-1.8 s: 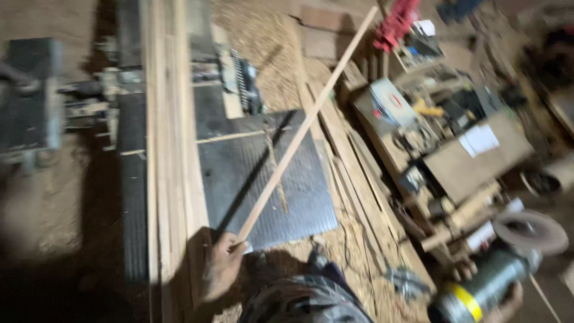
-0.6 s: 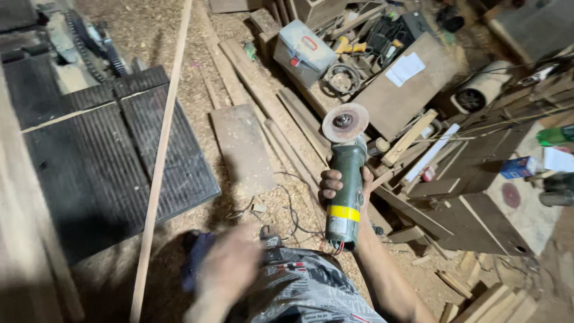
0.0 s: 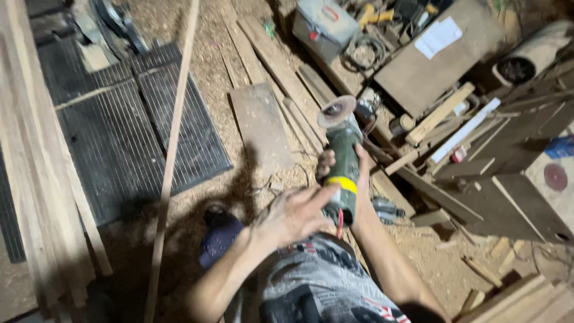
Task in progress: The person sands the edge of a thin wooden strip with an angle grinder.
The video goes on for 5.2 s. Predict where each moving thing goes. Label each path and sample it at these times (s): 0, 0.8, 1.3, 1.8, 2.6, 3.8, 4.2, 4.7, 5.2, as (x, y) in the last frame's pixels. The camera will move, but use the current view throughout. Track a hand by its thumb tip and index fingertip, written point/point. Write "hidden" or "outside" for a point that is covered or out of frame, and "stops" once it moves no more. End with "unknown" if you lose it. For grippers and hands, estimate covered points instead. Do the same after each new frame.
thin wooden strip: (172, 151) (172, 151) (172, 131) (165, 138) (175, 161) (163, 175) (167, 171) (172, 180) (168, 179)
green angle grinder with yellow band: (342, 163) (346, 167) (340, 159) (319, 150) (234, 171) (230, 183) (227, 182) (230, 146) (230, 140)
left hand: (333, 230)/(338, 188) (198, 223)/(180, 219) (174, 252)/(161, 253) (195, 241)/(192, 244) (207, 238)/(204, 239) (197, 247)/(199, 251) (204, 247)/(204, 248) (202, 249)/(207, 246) (202, 246)/(199, 253)
right hand: (359, 147)/(334, 152) (348, 149)/(338, 151) (334, 149)/(335, 148) (313, 156)/(317, 128) (237, 188)/(227, 154) (237, 193)/(229, 168) (239, 192)/(227, 163) (233, 165)/(222, 136) (231, 159)/(221, 127)

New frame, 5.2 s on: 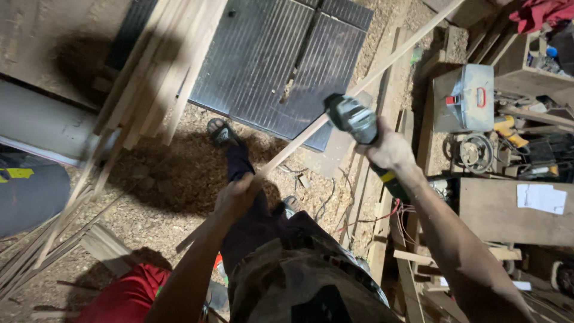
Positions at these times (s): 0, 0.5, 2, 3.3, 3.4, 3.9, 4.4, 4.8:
thin wooden strip: (321, 121) (305, 134) (320, 115) (313, 119) (316, 113) (316, 121) (325, 110) (315, 127)
green angle grinder with yellow band: (370, 136) (352, 146) (325, 162) (310, 168) (324, 154) (313, 164) (337, 149) (371, 134)
left hand: (259, 182)/(251, 185) (259, 186)/(254, 188) (250, 195)/(251, 192) (255, 185)/(248, 195) (254, 186)/(249, 195) (248, 191)/(248, 185) (249, 183)/(243, 183) (243, 190)/(240, 191)
right hand: (355, 150)/(371, 121) (346, 161)/(357, 136) (328, 176)/(335, 152) (319, 181)/(321, 144) (328, 168)/(333, 135) (324, 176)/(329, 150) (335, 164)/(347, 138) (362, 149)/(376, 121)

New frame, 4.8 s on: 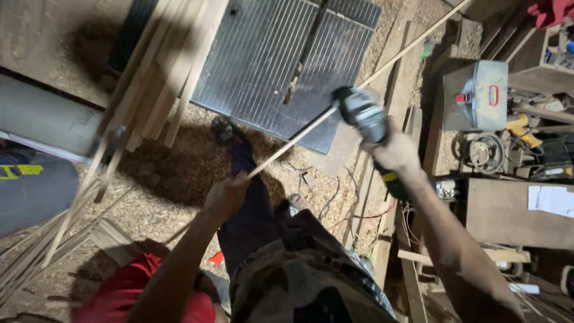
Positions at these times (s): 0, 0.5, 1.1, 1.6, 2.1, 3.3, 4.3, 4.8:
thin wooden strip: (318, 122) (308, 125) (295, 142) (281, 157) (297, 145) (294, 143) (293, 141) (294, 138)
green angle grinder with yellow band: (375, 132) (388, 159) (352, 155) (324, 165) (388, 122) (351, 148) (359, 140) (379, 124)
left hand: (244, 185)/(241, 186) (268, 163)/(269, 160) (250, 183)/(245, 183) (252, 184)/(247, 183) (252, 185)/(246, 185) (249, 181)/(244, 179) stops
right hand: (365, 147)/(381, 119) (377, 171)/(402, 140) (351, 170)/(362, 143) (329, 180)/(341, 155) (376, 138)/(396, 110) (347, 164)/(361, 137) (355, 156)/(370, 130) (366, 141)/(384, 116)

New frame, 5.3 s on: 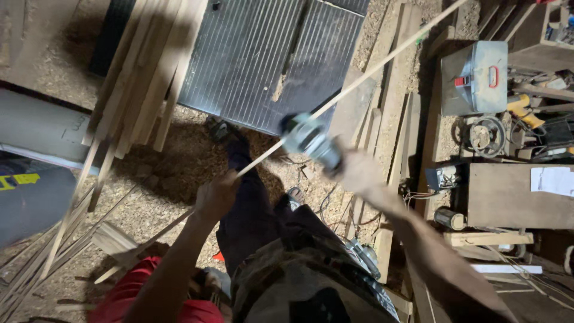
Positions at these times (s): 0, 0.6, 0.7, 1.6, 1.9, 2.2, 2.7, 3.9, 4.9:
thin wooden strip: (278, 145) (300, 127) (285, 139) (291, 136) (300, 124) (293, 133) (301, 123) (287, 135) (284, 135)
green angle grinder with yellow band: (326, 153) (306, 166) (330, 153) (382, 118) (310, 160) (368, 130) (309, 159) (333, 142) (378, 165)
left hand: (238, 180)/(234, 179) (233, 175)/(232, 173) (233, 175)/(233, 170) (236, 174)/(235, 176) (241, 174)/(235, 165) (242, 175)/(237, 167) (240, 173)/(238, 170) (243, 175)/(239, 179) (258, 170)/(256, 165)
right hand: (331, 168)/(336, 141) (315, 185)/(324, 159) (332, 171)/(343, 143) (367, 134)/(390, 102) (321, 180)/(324, 149) (357, 146)/(372, 122) (320, 181)/(323, 149) (335, 158)/(345, 125) (366, 172)/(382, 149)

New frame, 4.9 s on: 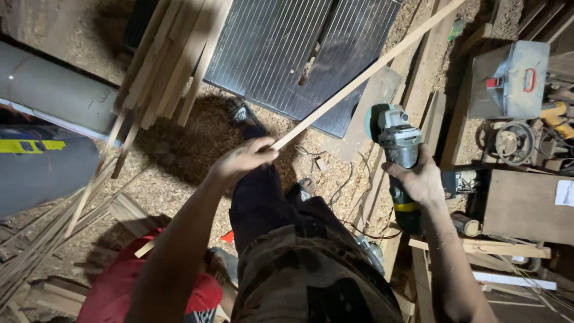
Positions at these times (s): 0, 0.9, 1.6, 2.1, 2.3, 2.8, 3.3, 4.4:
thin wooden strip: (307, 122) (299, 126) (298, 124) (304, 115) (305, 116) (306, 121) (270, 155) (268, 155)
green angle grinder with yellow band: (402, 161) (300, 167) (348, 136) (378, 113) (432, 103) (432, 167) (334, 160) (498, 75)
left hand: (278, 155)/(275, 151) (238, 183)/(236, 178) (230, 178)/(226, 175) (221, 180)/(218, 167) (209, 188)/(208, 168) (297, 135)/(293, 123) (243, 178)/(238, 177) (231, 182)/(226, 180)
right hand: (389, 167)/(408, 145) (309, 189)/(318, 164) (343, 153)/(361, 120) (367, 127)/(387, 101) (416, 104)/(443, 79) (426, 171)/(445, 149) (336, 184)/(351, 160) (479, 83)/(508, 66)

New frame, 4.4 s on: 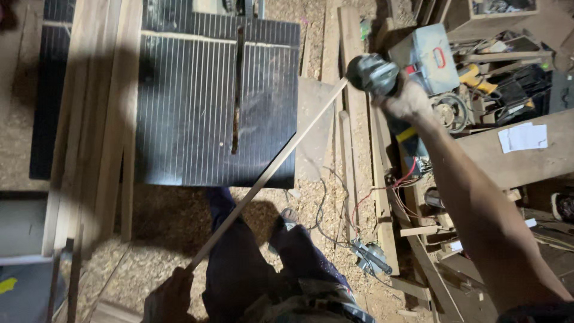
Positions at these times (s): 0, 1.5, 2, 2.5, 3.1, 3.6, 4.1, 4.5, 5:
thin wooden strip: (220, 231) (222, 227) (223, 231) (222, 234) (224, 227) (217, 228) (214, 227) (207, 236) (207, 235)
green angle grinder with yellow band: (387, 90) (282, 200) (298, 186) (323, 146) (267, 213) (309, 136) (273, 181) (263, 196) (300, 147)
right hand: (374, 103)/(392, 79) (294, 215)/(298, 186) (298, 201)/(313, 179) (318, 163)/(331, 134) (278, 235)/(281, 202) (304, 155)/(316, 124) (282, 199)/(287, 170) (269, 214)/(272, 179) (292, 168)/(303, 132)

